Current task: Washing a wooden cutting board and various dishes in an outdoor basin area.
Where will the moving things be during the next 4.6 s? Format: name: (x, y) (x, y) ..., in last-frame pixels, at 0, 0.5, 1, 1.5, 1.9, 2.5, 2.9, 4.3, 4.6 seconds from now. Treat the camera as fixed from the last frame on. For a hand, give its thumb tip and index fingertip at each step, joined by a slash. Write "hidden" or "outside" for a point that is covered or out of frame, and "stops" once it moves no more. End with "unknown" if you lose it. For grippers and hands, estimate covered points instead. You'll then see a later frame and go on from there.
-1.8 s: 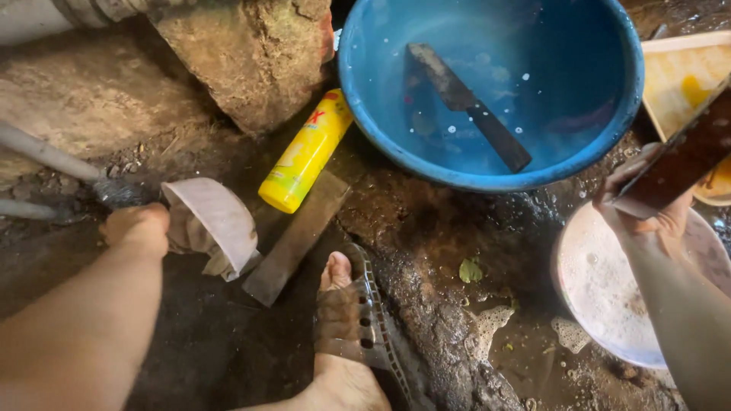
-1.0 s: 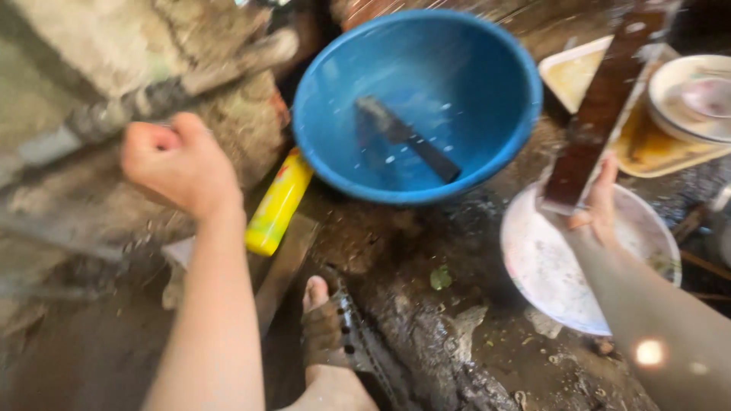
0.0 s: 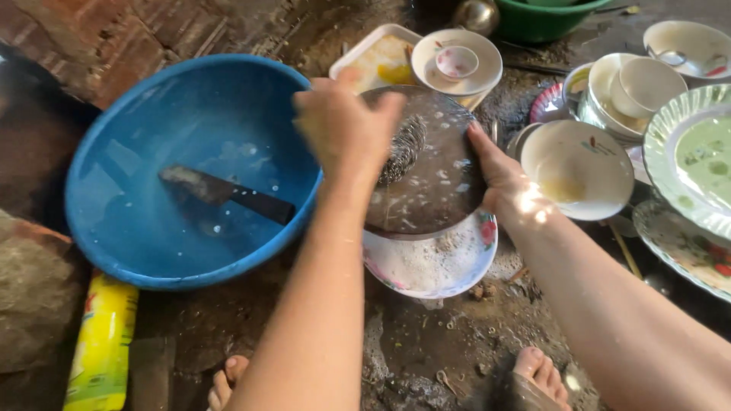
round wooden cutting board: (413, 162) (405, 134) (380, 129) (383, 156) (380, 151) (322, 124) (359, 105) (358, 147) (378, 156)
steel wool scrubber: (400, 146) (408, 134) hidden hidden hidden hidden (355, 115) (365, 118) (402, 187)
left hand: (404, 110)/(362, 78) (370, 126)/(387, 123) (355, 95)/(362, 112) (353, 100)/(366, 120) (355, 91)/(361, 123) (303, 67)/(267, 100) (345, 69)/(340, 91) (357, 83)/(346, 118) (374, 80)/(348, 121)
right hand: (470, 120)/(453, 134) (476, 75)/(488, 85) (417, 123)/(415, 103) (376, 124)/(369, 96) (384, 114)/(378, 85) (414, 263)/(392, 217) (356, 115)/(359, 99) (379, 110)/(389, 111) (414, 147)/(422, 151)

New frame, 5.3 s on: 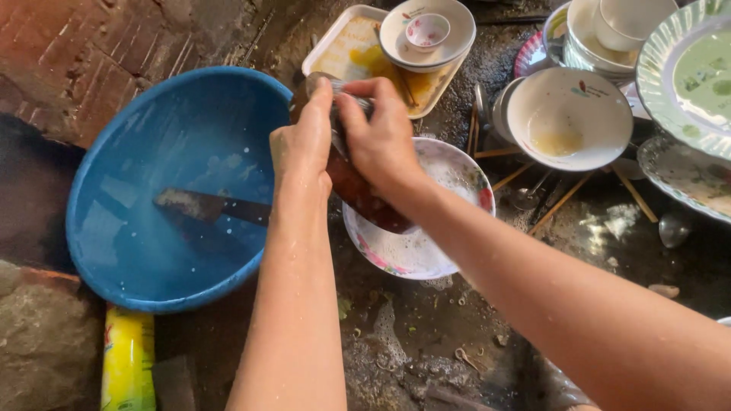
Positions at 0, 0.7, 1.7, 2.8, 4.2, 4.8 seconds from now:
round wooden cutting board: (348, 154) (386, 157) (324, 110) (348, 126) (359, 139) (382, 144)
steel wool scrubber: (352, 112) (427, 122) (424, 153) (410, 159) (381, 113) (424, 119)
left hand: (330, 79)/(334, 118) (349, 75)/(346, 110) (293, 50)/(292, 93) (308, 69)/(316, 110) (346, 65)/(325, 119) (357, 63)/(340, 95)
right hand: (351, 94)/(360, 91) (427, 103)/(437, 104) (425, 132)/(431, 143) (430, 121)/(435, 121) (377, 89)/(383, 85) (423, 94)/(431, 95)

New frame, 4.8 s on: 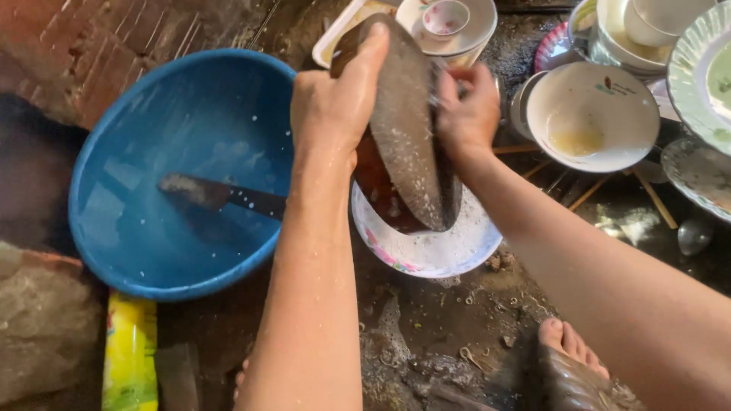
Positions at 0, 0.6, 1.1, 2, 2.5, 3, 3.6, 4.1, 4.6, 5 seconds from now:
round wooden cutting board: (397, 126) (395, 133) (397, 138) (367, 142) (360, 107) (345, 107) (359, 110) (371, 119) (379, 123) (380, 131)
steel wool scrubber: (441, 100) (457, 143) (422, 79) (372, 93) (421, 150) (450, 166) (472, 159) (454, 159) (445, 156) (405, 102)
left hand: (377, 32)/(354, 70) (378, 43)/(374, 70) (380, 46)/(374, 80) (349, 51)/(344, 108) (315, 50)/(315, 105) (282, 58)/(308, 106) (292, 53)/(320, 99) (320, 58)/(322, 100) (340, 59)/(340, 109) (348, 64)/(335, 118)
right hand: (442, 74)/(449, 75) (470, 120)/(476, 120) (418, 55)/(421, 47) (357, 72)/(363, 67) (426, 129)/(430, 130) (446, 145)/(449, 146) (462, 140)/(466, 143) (458, 145)/(459, 150) (450, 140)/(457, 140) (396, 85)/(398, 78)

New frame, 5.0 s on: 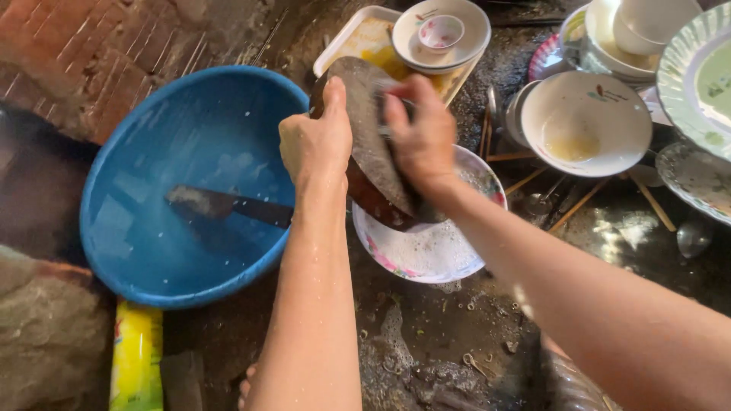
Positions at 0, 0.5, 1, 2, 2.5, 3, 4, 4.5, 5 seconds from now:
round wooden cutting board: (371, 143) (378, 152) (392, 162) (361, 142) (359, 134) (351, 119) (355, 120) (369, 143) (378, 158)
steel wool scrubber: (395, 114) (388, 98) (389, 75) (376, 116) (359, 126) (358, 126) (419, 122) (384, 100) (380, 78)
left hand: (338, 79)/(328, 131) (344, 84)/(334, 125) (363, 87)/(350, 116) (354, 77)/(334, 111) (325, 74)/(314, 114) (312, 67)/(307, 112) (296, 68)/(306, 121) (327, 72)/(327, 126) (347, 86)/(333, 131)
right hand: (386, 98)/(388, 91) (377, 78)/(382, 74) (386, 59)/(385, 56) (371, 102)/(379, 93) (354, 110)/(360, 104) (348, 118)/(356, 109) (414, 106)/(418, 109) (389, 85)/(392, 78) (376, 62)/(381, 53)

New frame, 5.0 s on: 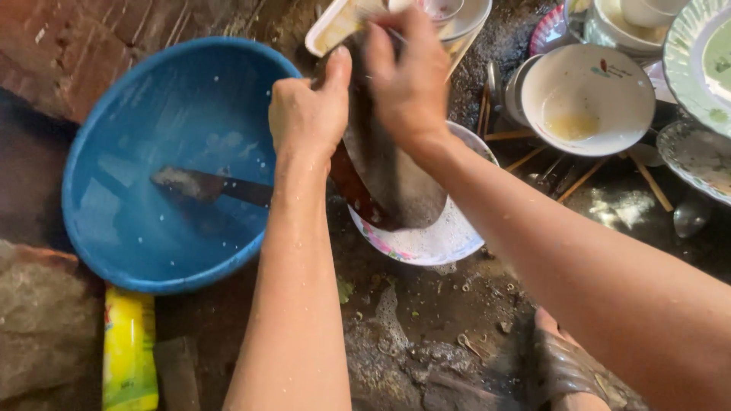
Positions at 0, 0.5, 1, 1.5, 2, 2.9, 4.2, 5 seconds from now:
round wooden cutting board: (377, 135) (382, 98) (373, 125) (290, 117) (297, 110) (347, 115) (362, 146) (353, 123)
steel wool scrubber: (379, 48) (456, 137) (423, 168) (392, 198) (414, 201) (352, 68) (371, 63) (452, 171)
left hand: (344, 56)/(329, 106) (331, 38)/(331, 96) (293, 53)/(334, 65) (269, 75)/(257, 93) (276, 78)/(270, 83) (312, 37)/(315, 75) (352, 90)/(349, 104) (326, 71)/(326, 81)
right hand: (375, 30)/(381, 19) (472, 112)/(456, 121) (450, 48)/(434, 50) (400, 175)/(396, 191) (415, 190)/(424, 192) (348, 51)/(356, 47) (379, 45)/(388, 40) (450, 149)/(459, 150)

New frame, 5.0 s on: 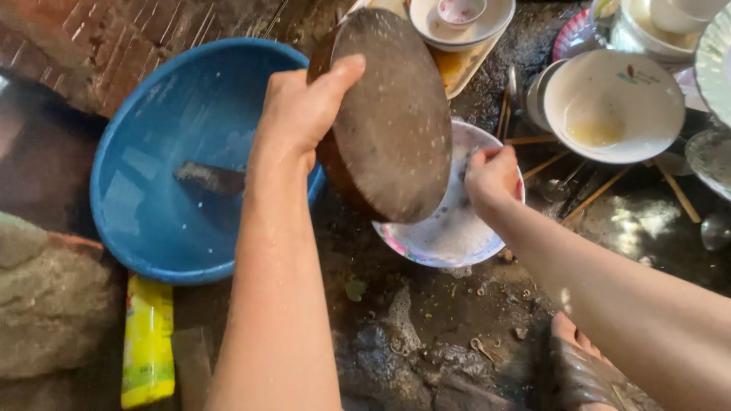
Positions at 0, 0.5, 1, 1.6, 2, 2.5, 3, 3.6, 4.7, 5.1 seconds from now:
round wooden cutting board: (383, 116) (376, 103) (378, 100) (378, 69) (373, 68) (363, 93) (415, 94) (375, 117) (374, 101) (364, 108)
steel wool scrubber: (471, 169) (438, 124) (428, 117) (420, 123) (481, 130) (400, 127) (468, 137) (400, 126) (418, 131) (382, 91)
left hand: (360, 61)/(356, 72) (354, 28)/(350, 60) (354, 28)/(340, 87) (333, 12)/(336, 59) outside/(332, 53) (318, 29)/(298, 55) (347, 42)/(315, 64) (344, 34)/(315, 54) (346, 21)/(341, 75) (350, 28)/(339, 66)
right hand: (470, 146)/(478, 148) (441, 102)/(446, 97) (433, 99)/(440, 100) (430, 98)/(431, 97) (486, 106)/(493, 109) (405, 105)/(410, 104) (468, 127)/(474, 120) (392, 108)/(393, 99) (418, 116)/(425, 110) (389, 72)/(392, 65)

